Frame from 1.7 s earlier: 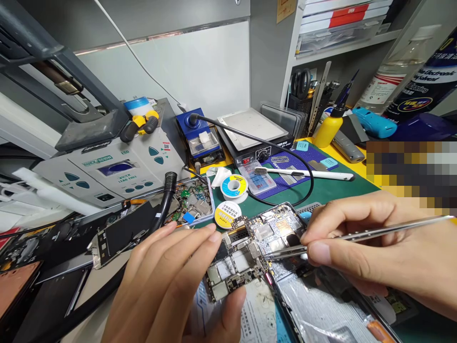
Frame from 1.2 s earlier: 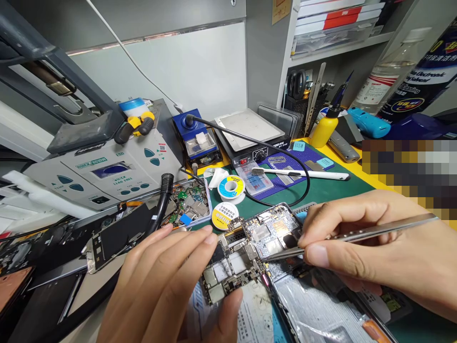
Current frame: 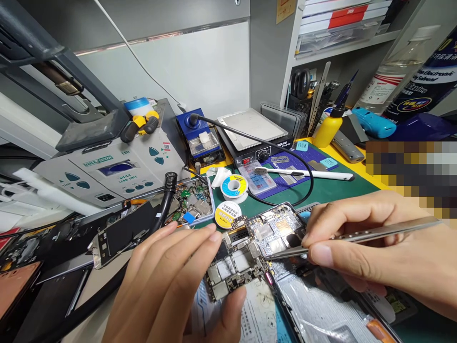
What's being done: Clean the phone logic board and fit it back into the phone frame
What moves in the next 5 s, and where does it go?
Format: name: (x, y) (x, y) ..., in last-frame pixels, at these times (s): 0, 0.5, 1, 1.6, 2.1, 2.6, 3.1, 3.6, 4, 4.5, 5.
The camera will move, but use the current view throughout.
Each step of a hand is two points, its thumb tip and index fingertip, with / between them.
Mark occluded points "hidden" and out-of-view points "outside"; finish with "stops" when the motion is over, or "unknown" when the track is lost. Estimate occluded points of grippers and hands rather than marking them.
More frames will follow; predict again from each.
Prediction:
metal tweezers: (353, 238) (354, 238) (357, 236) (355, 237) (350, 234) (350, 236) (348, 235) (349, 233) (349, 234) (346, 234) (342, 219)
right hand: (302, 272)/(310, 260) (302, 270)/(312, 262) (307, 269)/(318, 263) (305, 272)/(311, 259) (301, 271)/(310, 264) (303, 270)/(308, 260) (304, 270)/(308, 262) (300, 270)/(303, 260) (306, 275)/(308, 262) (309, 277)/(307, 262) (307, 236)/(316, 245)

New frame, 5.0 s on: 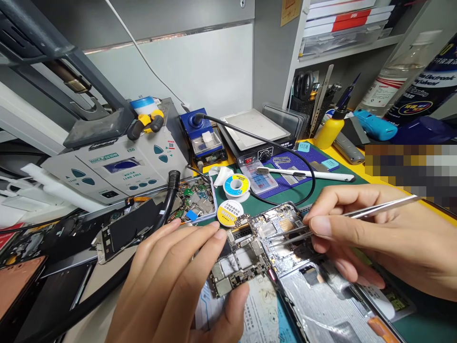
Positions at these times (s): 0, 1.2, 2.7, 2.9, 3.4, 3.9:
metal tweezers: (344, 218) (360, 223) (380, 194) (367, 203) (338, 228) (421, 249)
phone logic board: (239, 258) (238, 258) (236, 257) (236, 259) (249, 243) (251, 250)
left hand: (218, 268)/(223, 241) (219, 266)/(220, 237) (227, 264)/(223, 229) (227, 266)/(224, 234) (239, 247)/(243, 212) (241, 256)/(249, 226)
right hand: (309, 234)/(318, 243) (310, 257)/(329, 249) (312, 179)/(299, 199) (304, 202)/(292, 203) (307, 230)/(283, 207) (324, 218)/(311, 212)

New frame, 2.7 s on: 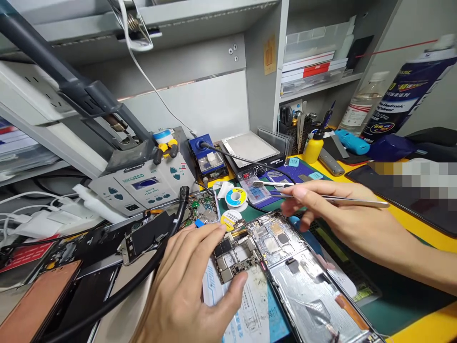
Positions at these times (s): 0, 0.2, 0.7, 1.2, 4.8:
metal tweezers: (328, 198) (326, 206) (312, 227) (356, 235) (319, 247)
phone logic board: (235, 252) (235, 253) (243, 238) (246, 245) hidden
left hand: (228, 260)/(224, 230) (228, 261)/(225, 233) (236, 243)/(238, 214) (239, 252)/(243, 226) unknown
right hand: (283, 189)/(282, 206) (282, 206)/(277, 209) (288, 229)/(271, 212) (296, 217)/(287, 214) (285, 252)/(282, 266)

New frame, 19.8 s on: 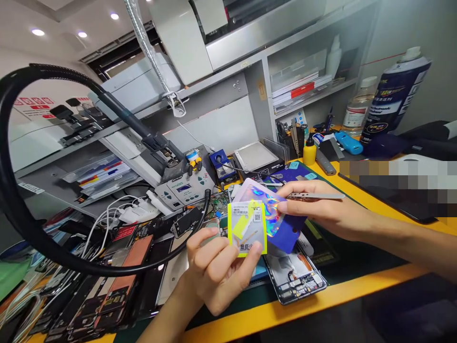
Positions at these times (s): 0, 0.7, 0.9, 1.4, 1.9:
left hand: (237, 236)/(257, 250) (243, 248)/(257, 251) (236, 254)/(242, 250) (246, 244)/(242, 266) (245, 243)/(241, 268)
right hand: (273, 209)/(274, 209) (273, 217)/(277, 213) (272, 215)/(276, 211) (267, 217)/(274, 214) (267, 216)/(274, 215)

